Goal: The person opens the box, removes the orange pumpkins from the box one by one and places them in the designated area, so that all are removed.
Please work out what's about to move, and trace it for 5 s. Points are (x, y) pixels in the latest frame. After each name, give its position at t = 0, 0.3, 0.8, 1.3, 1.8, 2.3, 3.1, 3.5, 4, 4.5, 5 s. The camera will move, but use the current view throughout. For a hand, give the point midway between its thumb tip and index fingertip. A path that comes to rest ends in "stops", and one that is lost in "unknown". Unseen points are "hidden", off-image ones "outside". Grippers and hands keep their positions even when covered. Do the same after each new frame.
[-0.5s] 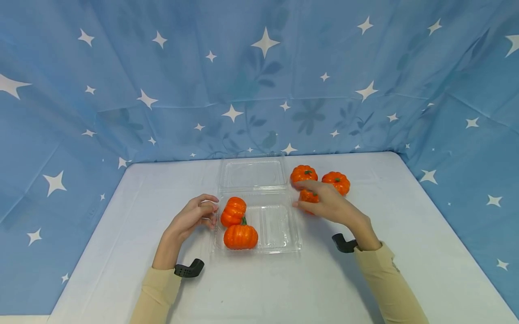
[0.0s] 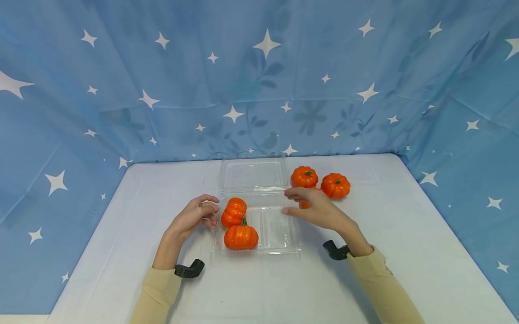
small orange pumpkin: (241, 238) (241, 238) (241, 238) (240, 238) (240, 238) (241, 238) (251, 236) (264, 229) (286, 219) (315, 212) (344, 204)
right hand: (288, 204) (278, 211) (261, 220) (249, 232) (244, 241) (248, 235) (258, 234) (272, 228) (295, 221) (326, 216) (354, 207)

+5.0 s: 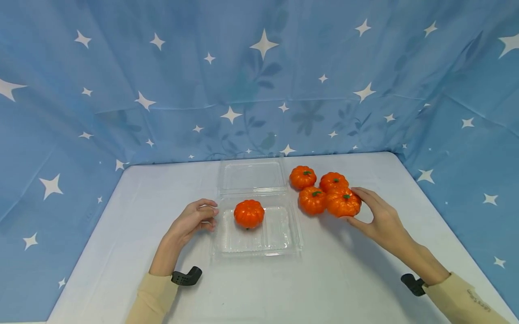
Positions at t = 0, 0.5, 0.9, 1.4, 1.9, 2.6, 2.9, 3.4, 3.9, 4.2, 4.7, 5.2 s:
right hand: (352, 206) (357, 206) (354, 205) (350, 201) (350, 202) (344, 197) (337, 195) (318, 196) (295, 204) (283, 207) (267, 212) (259, 215)

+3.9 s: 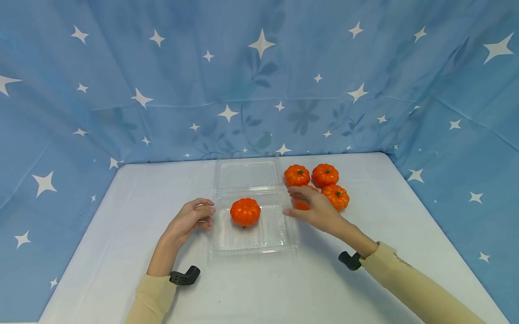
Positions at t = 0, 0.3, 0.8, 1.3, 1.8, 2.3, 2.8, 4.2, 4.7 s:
small orange pumpkin: (245, 212) (245, 212) (245, 212) (245, 212) (245, 212) (243, 211) (248, 214) (262, 213) (265, 216)
right hand: (291, 202) (279, 205) (263, 210) (256, 213) (252, 210) (251, 210) (251, 210) (261, 209) (266, 215)

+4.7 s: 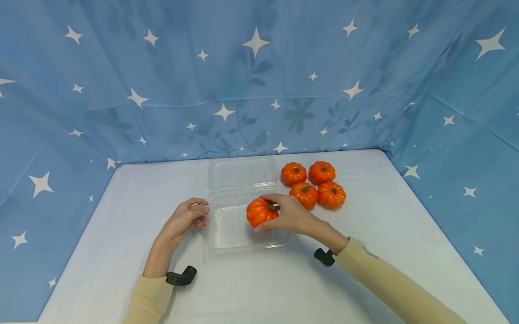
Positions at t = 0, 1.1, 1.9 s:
small orange pumpkin: (262, 214) (298, 211) (322, 217)
right hand: (263, 213) (299, 212) (321, 216)

